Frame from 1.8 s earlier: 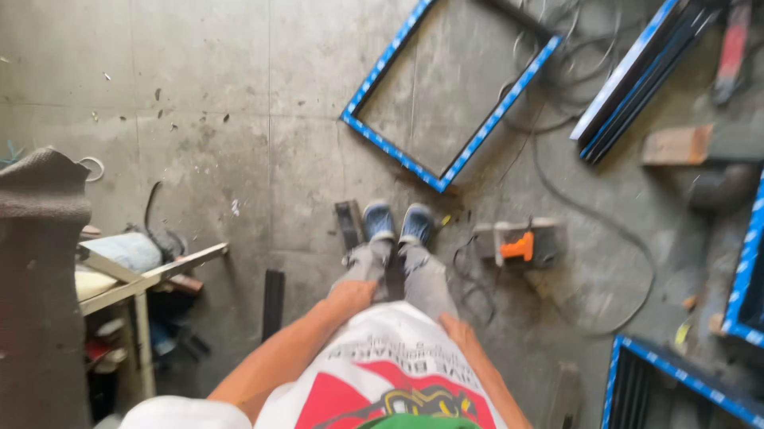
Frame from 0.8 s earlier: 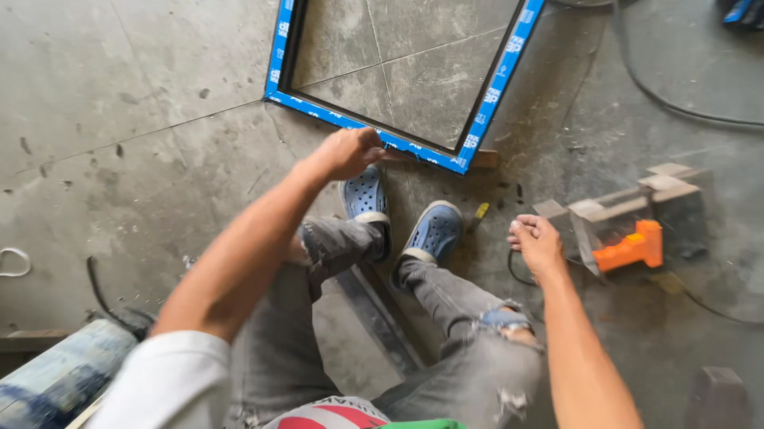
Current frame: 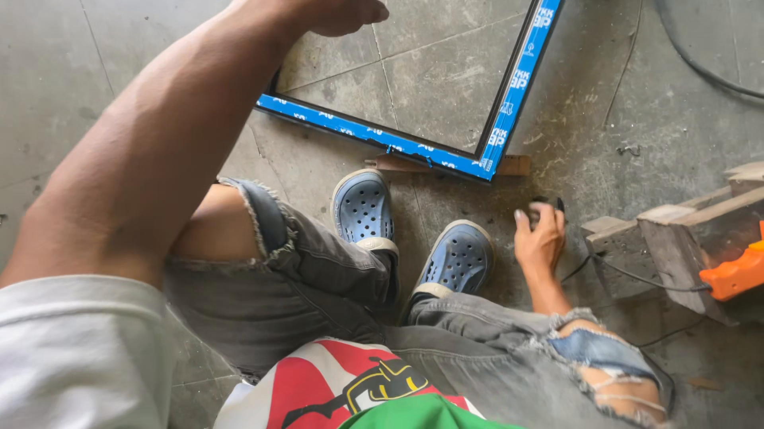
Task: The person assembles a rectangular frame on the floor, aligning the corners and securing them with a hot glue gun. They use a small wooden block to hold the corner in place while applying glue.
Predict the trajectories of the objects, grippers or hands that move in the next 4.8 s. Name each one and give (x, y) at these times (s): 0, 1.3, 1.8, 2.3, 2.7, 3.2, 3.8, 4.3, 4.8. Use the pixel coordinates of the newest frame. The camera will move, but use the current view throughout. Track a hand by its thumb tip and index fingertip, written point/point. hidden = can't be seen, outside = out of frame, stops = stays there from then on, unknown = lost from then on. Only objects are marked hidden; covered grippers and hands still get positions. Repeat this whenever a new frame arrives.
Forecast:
black rectangular frame with blue tape: (406, 66) (406, 66) (434, 41) (480, 39) (474, 32) outside outside outside outside
left hand: (373, 16)/(378, 7) (363, 197)/(381, 201) (311, 106)/(311, 116) (391, 109)/(388, 131) (438, 137)/(438, 152) (368, 30)/(353, 33) (355, 59)/(350, 62) (353, 64)/(348, 70) (353, 66)/(354, 84)

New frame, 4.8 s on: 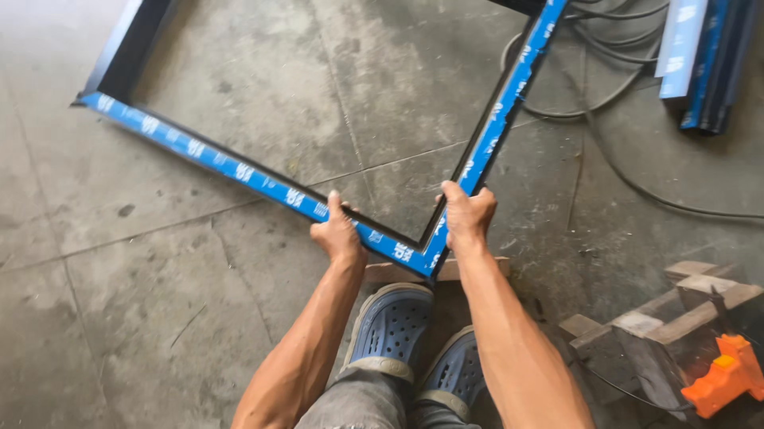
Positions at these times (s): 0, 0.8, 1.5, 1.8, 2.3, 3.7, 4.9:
black rectangular frame with blue tape: (328, 95) (317, 129) (338, 90) (342, 87) (331, 112) (333, 123) (331, 150)
small wooden block: (436, 271) (435, 270) (460, 275) stops
small knife with yellow handle: (516, 336) (516, 336) (515, 326) (534, 323) (486, 309) (452, 309) (462, 287)
left hand: (339, 192)/(338, 206) (351, 201)/(337, 219) (353, 201)/(352, 217) (353, 203)/(339, 217) (422, 254)/(427, 238) (414, 276)/(416, 259) (434, 295)/(425, 266)
right hand: (444, 187)/(452, 186) (461, 273)/(496, 265) (503, 327)/(530, 328) (528, 323)/(559, 308) (491, 298)/(495, 293) (429, 296)/(432, 293) (442, 274)/(441, 276)

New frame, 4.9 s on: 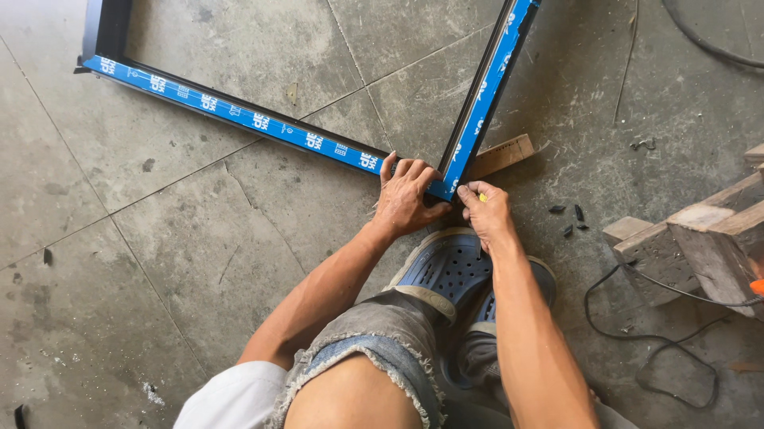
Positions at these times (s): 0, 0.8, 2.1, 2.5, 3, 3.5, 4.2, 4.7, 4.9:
small wooden block: (472, 168) (472, 168) (472, 168) (472, 168) (472, 168) (476, 163) (470, 190) (473, 189) (465, 193)
small knife with yellow handle: (481, 199) (474, 202) (478, 185) (475, 203) (481, 205) hidden hidden hidden (509, 198)
left hand: (450, 211)/(438, 182) (438, 203)/(437, 180) (439, 204)/(437, 181) (437, 204)/(438, 181) (439, 201)/(441, 178) (449, 194)/(454, 168) (460, 191)/(457, 163) (452, 197)/(454, 169) (454, 197)/(451, 169)
right hand: (458, 188)/(458, 190) (460, 195)/(456, 197) (470, 168)/(464, 176) (453, 204)/(455, 203) (458, 202)/(467, 195) (483, 170)/(513, 132) (496, 194)/(524, 166) (510, 178)/(544, 146) (487, 194)/(497, 190)

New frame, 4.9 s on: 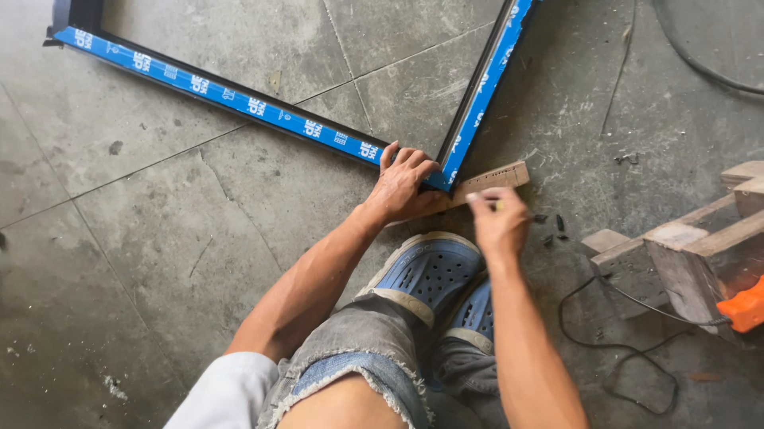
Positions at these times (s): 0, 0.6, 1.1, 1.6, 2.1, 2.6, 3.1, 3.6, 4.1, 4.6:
black rectangular frame with blue tape: (301, 54) (299, 51) (295, 54) (305, 74) (329, 74) (349, 78) (358, 83) (371, 95) stops
small knife with yellow handle: (494, 205) (509, 206) (519, 220) (550, 246) (495, 219) (462, 199) (461, 198) (480, 197) (474, 205) (465, 206)
left hand: (440, 200)/(438, 172) (440, 199)/(438, 173) (441, 198)/(436, 173) (392, 179)/(389, 160) (457, 210)/(454, 178) (439, 218)/(436, 166) (437, 218)/(433, 168) (449, 207)/(443, 206) (452, 200)/(447, 200) (453, 202)/(448, 200)
right hand: (472, 199)/(483, 196) (459, 195)/(463, 197) (550, 196)/(525, 196) (546, 246)/(544, 230) (500, 226)/(498, 213) (441, 200)/(460, 186) (461, 200)/(461, 190) (486, 205)/(486, 188) (475, 211)/(472, 198) (471, 214)/(470, 211)

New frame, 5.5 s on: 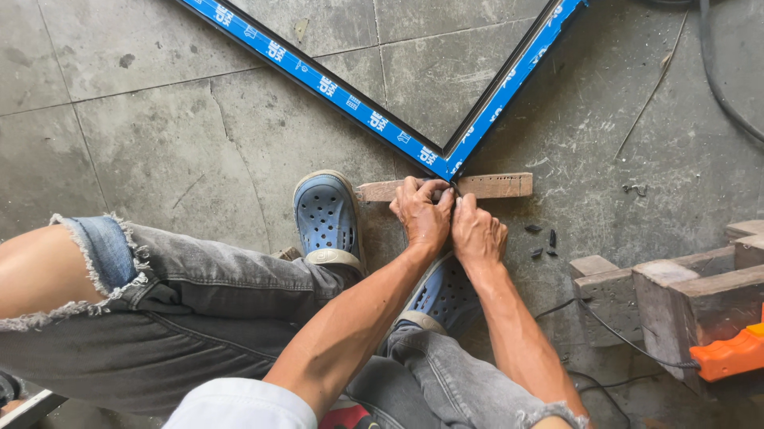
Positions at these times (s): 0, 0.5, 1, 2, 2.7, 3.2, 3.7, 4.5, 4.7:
black rectangular frame with blue tape: (394, 50) (394, 50) (394, 50) (394, 50) (386, 29) (389, 34) (388, 33) (382, 37) (384, 41)
small knife with yellow handle: (458, 194) (457, 193) (458, 197) (544, 220) stops
left hand: (451, 193)/(447, 189) (451, 193)/(447, 190) (449, 192)/(446, 189) (442, 214)/(449, 188) (414, 157)/(427, 145) (449, 189)/(452, 163) stops
right hand: (460, 201)/(466, 212) (460, 203)/(464, 213) (458, 206)/(463, 218) (493, 205)/(502, 196) (501, 177)/(493, 173) (471, 183)/(470, 184) stops

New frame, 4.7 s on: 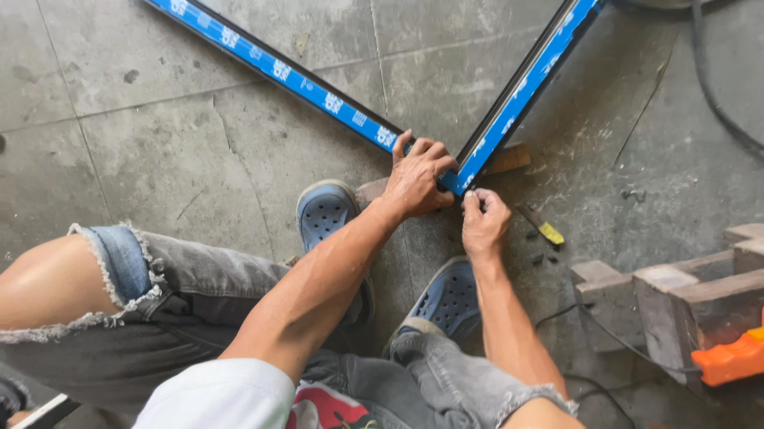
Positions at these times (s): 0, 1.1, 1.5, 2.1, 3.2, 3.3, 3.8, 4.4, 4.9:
black rectangular frame with blue tape: (384, 57) (385, 50) (379, 40) hidden outside outside outside outside outside
small knife with yellow handle: (543, 228) (543, 228) (557, 239) (584, 259) (701, 253) (647, 217) (559, 159) (472, 224) (481, 231)
left hand: (445, 196)/(453, 174) (427, 187)/(446, 160) (418, 165)/(433, 156) (628, 283)/(613, 213) (549, 266)/(597, 239) (513, 238)/(554, 214) (466, 193)/(481, 167) (460, 152)/(424, 149) (463, 147)/(427, 148)
right hand: (471, 195)/(468, 195) (456, 193)/(463, 193) (528, 214)/(557, 198) (580, 250)/(620, 236) (662, 217)/(708, 167) (608, 192)/(646, 150) (539, 140)/(563, 136) (486, 195)/(478, 198) (494, 205)/(492, 206)

